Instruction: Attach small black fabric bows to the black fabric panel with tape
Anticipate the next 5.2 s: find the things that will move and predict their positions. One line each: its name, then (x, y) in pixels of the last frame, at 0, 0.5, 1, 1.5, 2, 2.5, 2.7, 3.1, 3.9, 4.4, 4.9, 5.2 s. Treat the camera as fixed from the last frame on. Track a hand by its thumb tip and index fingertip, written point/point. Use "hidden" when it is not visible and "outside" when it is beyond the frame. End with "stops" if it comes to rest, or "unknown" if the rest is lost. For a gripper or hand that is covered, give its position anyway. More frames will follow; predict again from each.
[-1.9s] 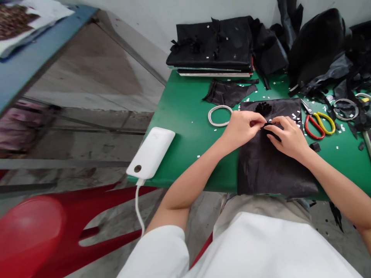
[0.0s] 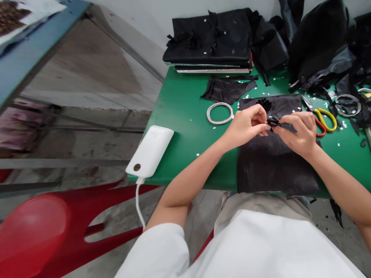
left hand: (270, 128)/(264, 123) (269, 130)/(265, 123) (277, 132)/(265, 122) (274, 135)/(265, 125) (274, 131)/(266, 121) (270, 129)/(264, 120) (270, 129)/(264, 120) (270, 128)/(264, 122) (272, 129)/(264, 123) (271, 129)/(264, 121) (269, 128)/(265, 122) (269, 126)/(264, 122)
right hand: (273, 126)/(276, 129) (273, 130)/(277, 134) (275, 132)/(277, 137) (276, 132)/(272, 136) (276, 127)/(276, 128) stops

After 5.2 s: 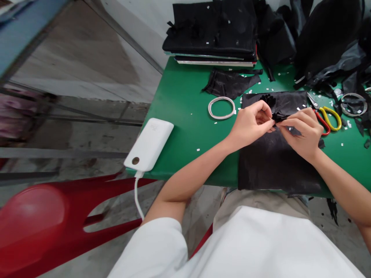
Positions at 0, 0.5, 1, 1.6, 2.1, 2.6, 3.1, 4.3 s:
left hand: (274, 123)/(269, 119) (284, 122)/(268, 115) (275, 122)/(270, 116) (276, 122)/(278, 120) (276, 123)/(276, 124) (277, 124)/(275, 127) (276, 123)/(274, 127) (276, 124)/(283, 118)
right hand: (278, 122)/(278, 127) (278, 122)/(285, 127) (277, 123)/(284, 127) (279, 122)/(285, 129) (279, 124)/(285, 131) (279, 125)/(285, 132) (280, 125)/(286, 133) (283, 120)/(288, 124)

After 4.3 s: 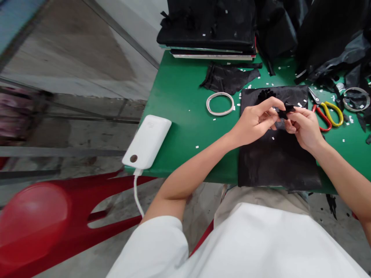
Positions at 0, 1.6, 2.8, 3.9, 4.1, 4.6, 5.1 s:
black fabric bow: (285, 110) (278, 113) (279, 120) (280, 117) (280, 116) (280, 113) (267, 96)
left hand: (276, 119)/(283, 114) (275, 118)/(280, 110) (268, 124)/(281, 119) (272, 123)/(280, 117) (277, 124)/(280, 114) (270, 114)/(271, 115) (263, 97)/(255, 100)
right hand: (283, 116)/(288, 120) (319, 137)/(322, 134) (279, 124)/(279, 122) (279, 119)/(284, 120) (276, 119)/(285, 113) (275, 126)/(283, 102) (273, 137)/(264, 130)

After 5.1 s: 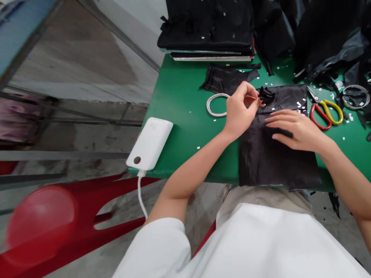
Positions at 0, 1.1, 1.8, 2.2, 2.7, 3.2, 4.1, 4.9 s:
black fabric bow: (266, 96) (269, 100) (280, 111) (285, 114) (281, 124) (281, 122) (285, 123) (285, 129)
black fabric bow: (266, 97) (266, 97) (266, 97) (266, 97) (268, 100) (268, 105) (264, 112) (267, 123)
left hand: (262, 97)/(254, 100) (269, 110)/(259, 105) (285, 112)/(267, 112) (286, 120)/(276, 117) (260, 107)/(267, 96) (261, 108)/(265, 108) (266, 119)/(269, 105) (270, 134)/(272, 119)
right hand: (273, 136)/(264, 129) (304, 97)/(296, 91) (278, 123)/(278, 104) (286, 115)/(283, 112) (282, 122)/(279, 121) (283, 120)/(283, 121) (283, 133)/(282, 119) (283, 137)/(289, 126)

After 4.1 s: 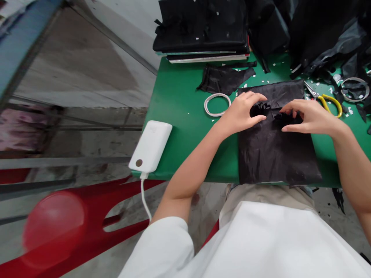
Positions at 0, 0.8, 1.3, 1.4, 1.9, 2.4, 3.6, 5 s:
black fabric bow: (283, 119) (283, 125) (283, 125) (283, 124) (281, 123) (282, 113) (283, 114) (287, 104)
black fabric bow: (261, 109) (265, 120) (264, 126) (264, 126) (264, 123) (260, 121) (259, 119) (262, 143)
left hand: (263, 116)/(266, 102) (268, 131)/(269, 116) (259, 120)/(262, 123) (261, 123)/(262, 121) (259, 123)/(263, 121) (252, 114)/(260, 121) (258, 126)/(263, 116) (259, 127)/(256, 122)
right hand: (281, 130)/(280, 116) (281, 134)/(287, 122) (290, 120)/(291, 123) (289, 124)/(289, 124) (285, 124)/(290, 125) (291, 112)/(285, 113) (280, 117)/(278, 109) (287, 111)/(286, 91)

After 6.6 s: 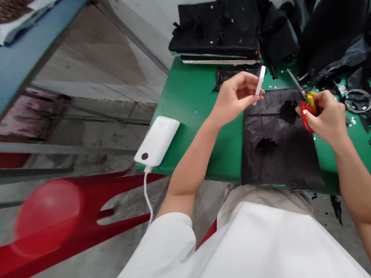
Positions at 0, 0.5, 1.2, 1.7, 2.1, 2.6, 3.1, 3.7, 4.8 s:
white tape roll: (260, 81) (274, 90) (265, 92) (261, 104) (260, 106) (264, 103) (267, 102) (267, 102) (242, 88)
red and yellow scissors: (305, 102) (307, 107) (298, 108) (295, 111) (294, 111) (294, 111) (295, 111) (296, 111) (314, 98)
left hand: (262, 97)/(262, 86) (272, 109)/(269, 104) (266, 89)/(259, 100) (260, 99)/(265, 89) (258, 105)/(264, 94) (263, 106)/(267, 90) (271, 110)/(272, 94) (268, 112)/(272, 97) (251, 103)/(258, 92)
right hand: (296, 108)/(315, 106) (292, 114)/(305, 106) (289, 117)/(300, 107) (290, 118)/(299, 107) (292, 119)/(298, 107) (291, 119)/(297, 106) (290, 120)/(296, 109) (295, 117)/(298, 110) (311, 105)/(319, 100)

